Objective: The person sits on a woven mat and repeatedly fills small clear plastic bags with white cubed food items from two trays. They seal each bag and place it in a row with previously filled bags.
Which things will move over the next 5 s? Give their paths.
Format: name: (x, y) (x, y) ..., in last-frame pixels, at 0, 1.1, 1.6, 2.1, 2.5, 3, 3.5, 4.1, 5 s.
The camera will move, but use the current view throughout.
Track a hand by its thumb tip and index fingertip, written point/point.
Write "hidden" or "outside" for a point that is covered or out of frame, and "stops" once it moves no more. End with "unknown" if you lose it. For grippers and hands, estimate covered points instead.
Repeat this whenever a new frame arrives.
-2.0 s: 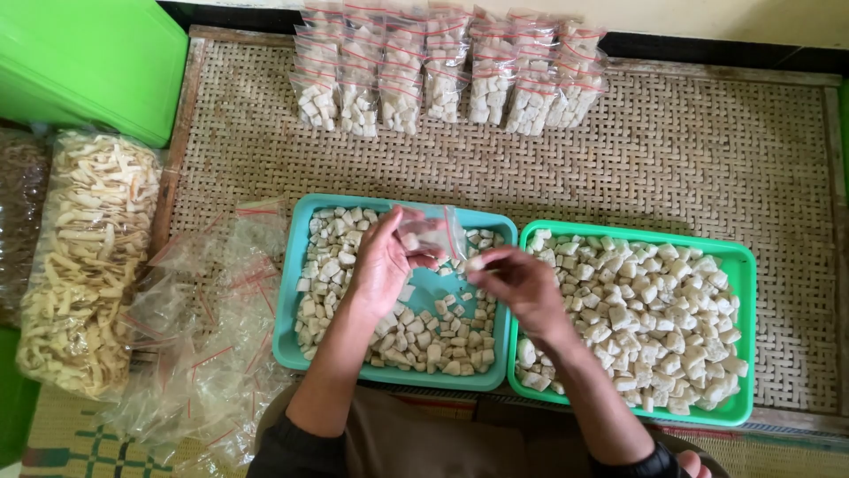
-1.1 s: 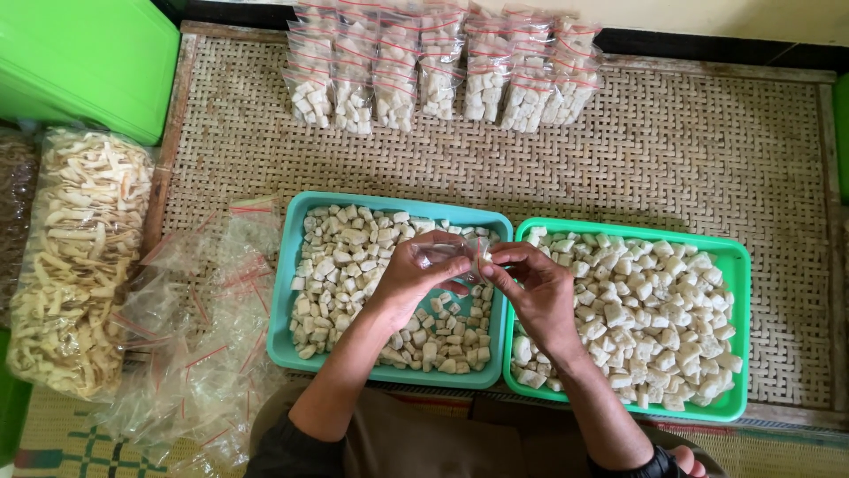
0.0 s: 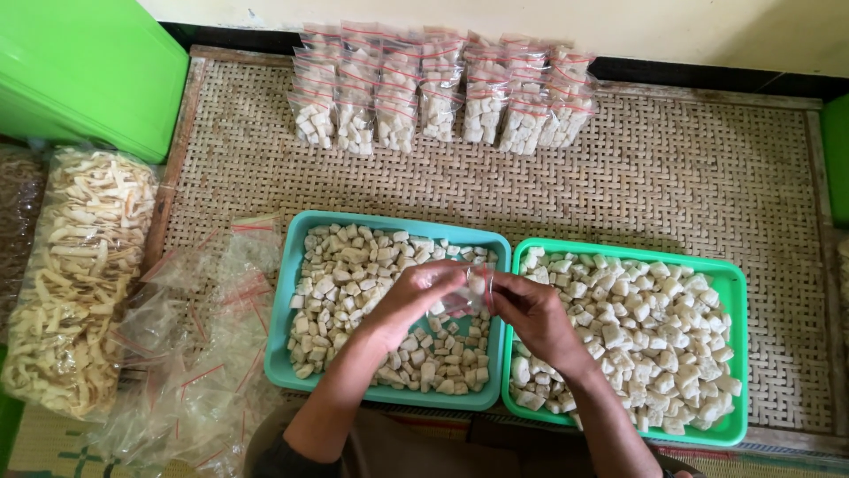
small clear zip bag with red seal: (459, 292) (453, 312) (456, 320) (459, 310) (471, 275) (401, 228) (426, 247) (456, 270) (461, 278)
white food cube: (476, 284) (451, 305) (441, 319) (432, 315) hidden hidden hidden hidden hidden
white food cube: hidden hidden hidden hidden hidden hidden (460, 293) (497, 273) (484, 280)
left hand: (473, 278)/(481, 272) (464, 291)/(472, 302) (466, 294)/(477, 304) (463, 278)/(472, 294) (451, 260)/(467, 265) (364, 215)/(387, 217) (391, 224)/(414, 229) (438, 245)/(458, 251) (482, 282)/(484, 272)
right hand: (489, 300)/(478, 277) (476, 315)/(463, 304) (478, 344)/(457, 324) (469, 342)/(450, 320) (481, 310)/(465, 295) (447, 318)/(436, 299) (457, 307)/(465, 289) (500, 282)/(511, 274) (490, 283)/(477, 292)

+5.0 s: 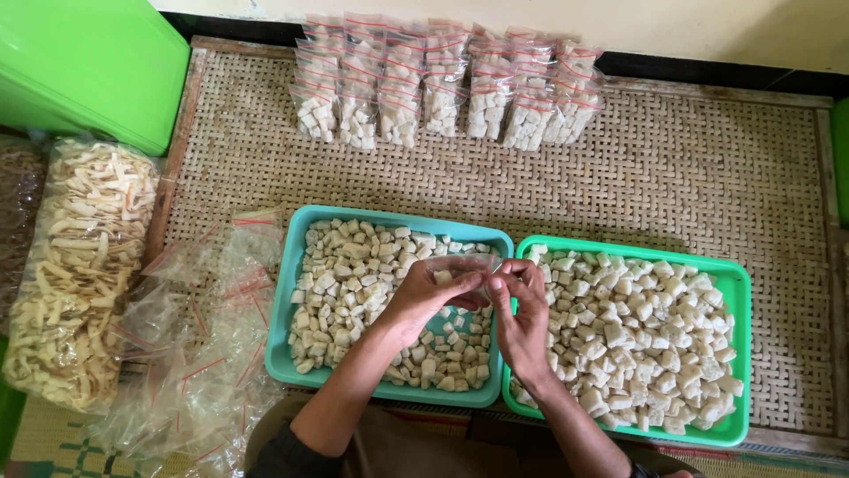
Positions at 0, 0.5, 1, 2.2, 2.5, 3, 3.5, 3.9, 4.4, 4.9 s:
small clear zip bag with red seal: (466, 272) (471, 277) (485, 266) (469, 296) (468, 297) (461, 296) (468, 296) (468, 289) (467, 288) (451, 273)
white food cube: (488, 275) (469, 282) (477, 255) hidden hidden hidden hidden hidden hidden hidden
left hand: (487, 277)/(488, 266) (485, 295)/(495, 267) (438, 238)/(481, 264) (469, 285)/(472, 289) (471, 282)/(472, 289) (480, 309)/(483, 289) (462, 311)/(463, 305) (470, 310)/(471, 307) (471, 288)/(465, 304) (418, 225)/(483, 260)
right hand: (494, 278)/(482, 287) (478, 315)/(475, 294) (494, 292)/(480, 271) (492, 314)/(493, 331) (487, 311)/(484, 324) (482, 318)/(470, 314) (485, 313)/(471, 319) (486, 291)/(482, 285) (488, 285)/(485, 277) (512, 272)/(510, 246)

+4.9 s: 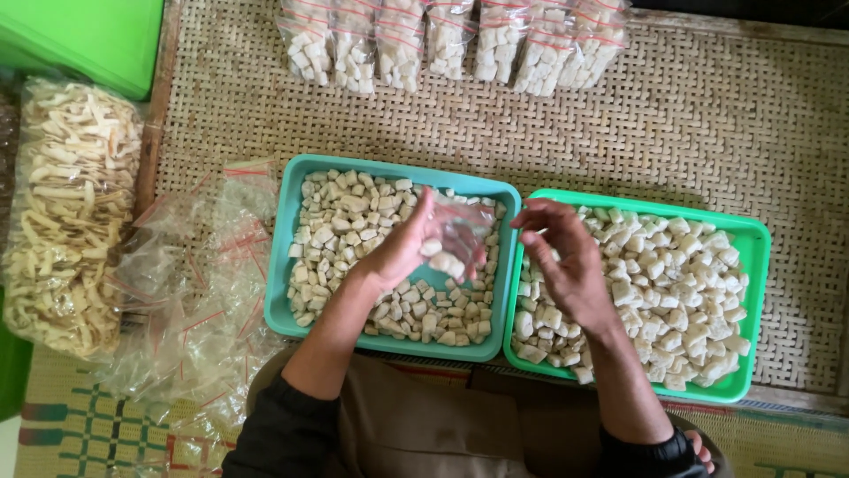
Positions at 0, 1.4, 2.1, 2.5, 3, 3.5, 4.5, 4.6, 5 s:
small clear zip bag with red seal: (458, 238) (423, 216) (439, 226) (457, 247) (465, 265) (473, 272) (460, 273) (457, 273) (450, 280)
white food cube: hidden hidden hidden (536, 233) (494, 254) (488, 258) hidden hidden hidden
left hand: (422, 185)/(492, 224) (389, 175)/(443, 165) (409, 203)/(456, 179) (441, 230)/(483, 204) (471, 231)/(506, 236) (478, 268)/(488, 274) (473, 236)/(497, 236) (464, 234)/(489, 236) (456, 235)/(481, 234)
right hand: (523, 237)/(523, 209) (430, 294)/(422, 288) (438, 281)/(431, 273) (542, 251)/(550, 227) (493, 265)/(502, 246) (497, 271)/(497, 256) (469, 297)/(469, 273) (469, 303)/(470, 282) (464, 305)/(459, 280)

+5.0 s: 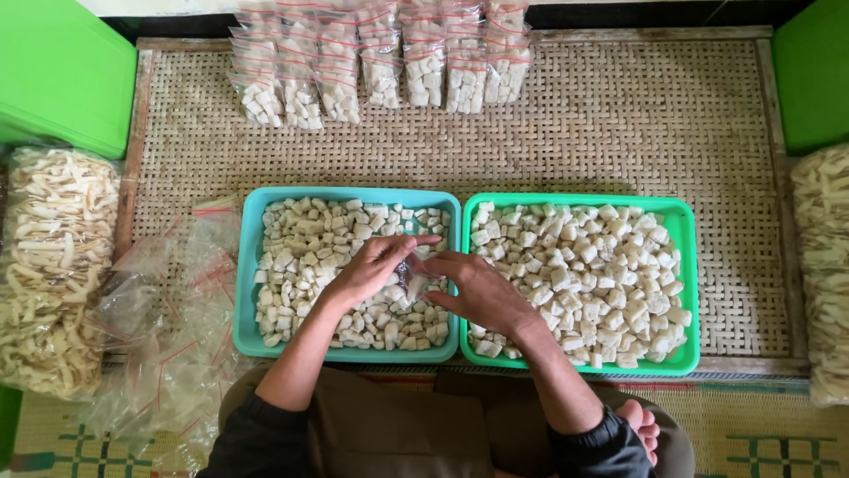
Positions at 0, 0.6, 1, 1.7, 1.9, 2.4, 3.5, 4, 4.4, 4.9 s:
small clear zip bag with red seal: (410, 280) (413, 269) (413, 265) (417, 264) (418, 261) (359, 216) (398, 241) (428, 264) (429, 276) (426, 274)
white food cube: hidden hidden hidden hidden hidden hidden (462, 246) (457, 255) (444, 263) hidden
left hand: (411, 239)/(436, 237) (409, 243)/(434, 239) (422, 248)/(431, 260) (415, 245)/(428, 239) (405, 240)/(424, 231) (336, 194)/(355, 197) (373, 216)/(391, 224) (426, 257)/(430, 240) (434, 256)/(447, 259) (428, 250)/(437, 252)
right hand: (423, 300)/(417, 278) (424, 295)/(423, 272) (423, 290)/(420, 267) (432, 289)/(433, 275) (430, 284)/(436, 271) (418, 304)/(408, 285) (464, 258)/(465, 243) (462, 257)/(468, 257) (453, 259)/(454, 260) (443, 283)/(445, 268)

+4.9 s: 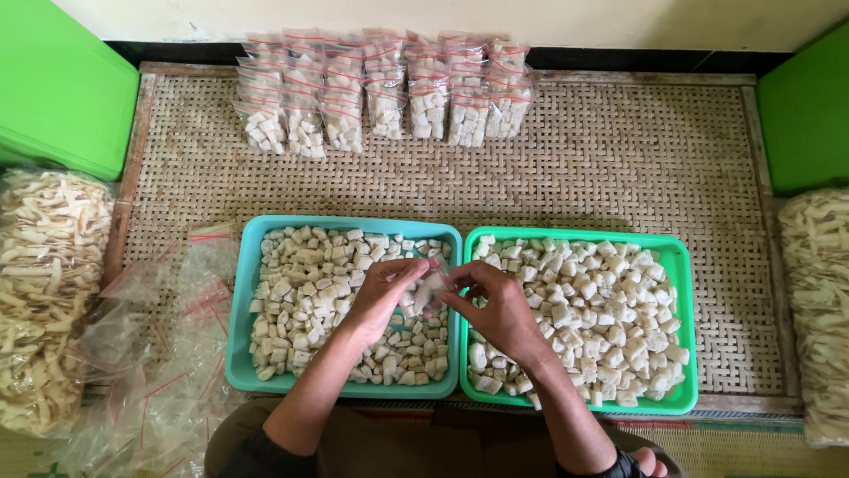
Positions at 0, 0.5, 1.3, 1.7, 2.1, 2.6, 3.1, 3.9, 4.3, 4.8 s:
small clear zip bag with red seal: (427, 289) (427, 294) (421, 302) (423, 297) (428, 302) (423, 301) (430, 303) (350, 233) (360, 240) (386, 254)
left hand: (430, 266)/(438, 269) (431, 269)/(446, 264) (446, 276)/(443, 303) (432, 274)/(448, 271) (446, 285)/(450, 303) (437, 280)/(444, 281) (441, 286)/(451, 286) (310, 218)/(347, 196) (307, 218)/(363, 199) (354, 224)/(404, 220)
right hand: (444, 299)/(446, 284) (453, 286)/(453, 277) (445, 296)/(434, 277) (442, 296)/(442, 281) (446, 291)/(440, 282) (441, 309)/(441, 294) (444, 303)/(441, 291) (451, 311)/(441, 305) (432, 314)/(411, 298) (419, 306)/(410, 301)

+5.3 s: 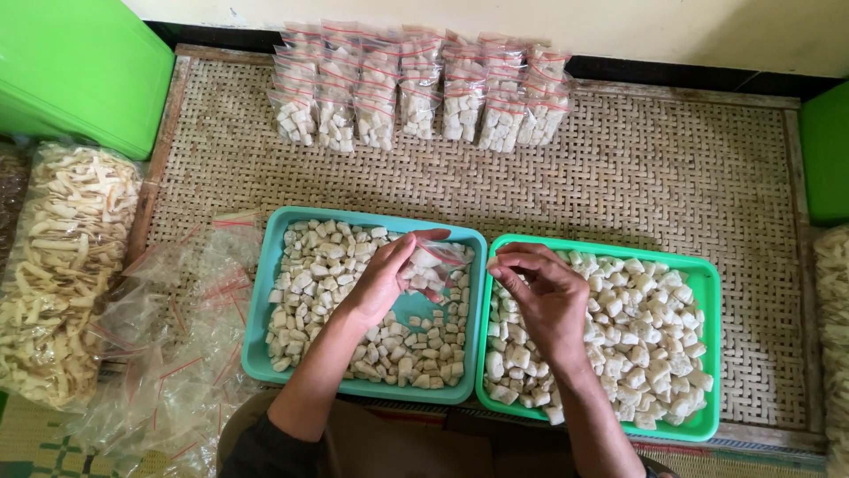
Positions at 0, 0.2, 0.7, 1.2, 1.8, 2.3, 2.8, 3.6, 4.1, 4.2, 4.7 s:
small clear zip bag with red seal: (432, 266) (439, 270) (453, 290) (455, 281) (455, 296) (456, 300) (460, 303) (453, 304) (452, 305) (455, 303) (447, 293)
white food cube: (492, 264) (483, 266) (484, 270) (483, 277) (490, 276) (472, 283) hidden hidden hidden hidden hidden
left hand: (416, 234)/(449, 231) (422, 234)/(461, 242) (454, 270)/(481, 263) (440, 251)/(472, 240) (448, 261)/(482, 257) (463, 287)/(482, 264) (471, 319)/(483, 268) (465, 299)/(475, 281) (463, 301)/(470, 270) (464, 292)/(477, 273) (460, 291)/(469, 284)
right hand: (493, 273)/(503, 263) (477, 277)/(493, 272) (482, 273)/(495, 274) (485, 283)/(485, 275) (485, 280)/(500, 280) (476, 292)/(480, 285) (468, 321)/(469, 296) (474, 316)/(461, 298) (465, 317)/(470, 315) (475, 305)/(474, 303) (470, 298)/(471, 272)

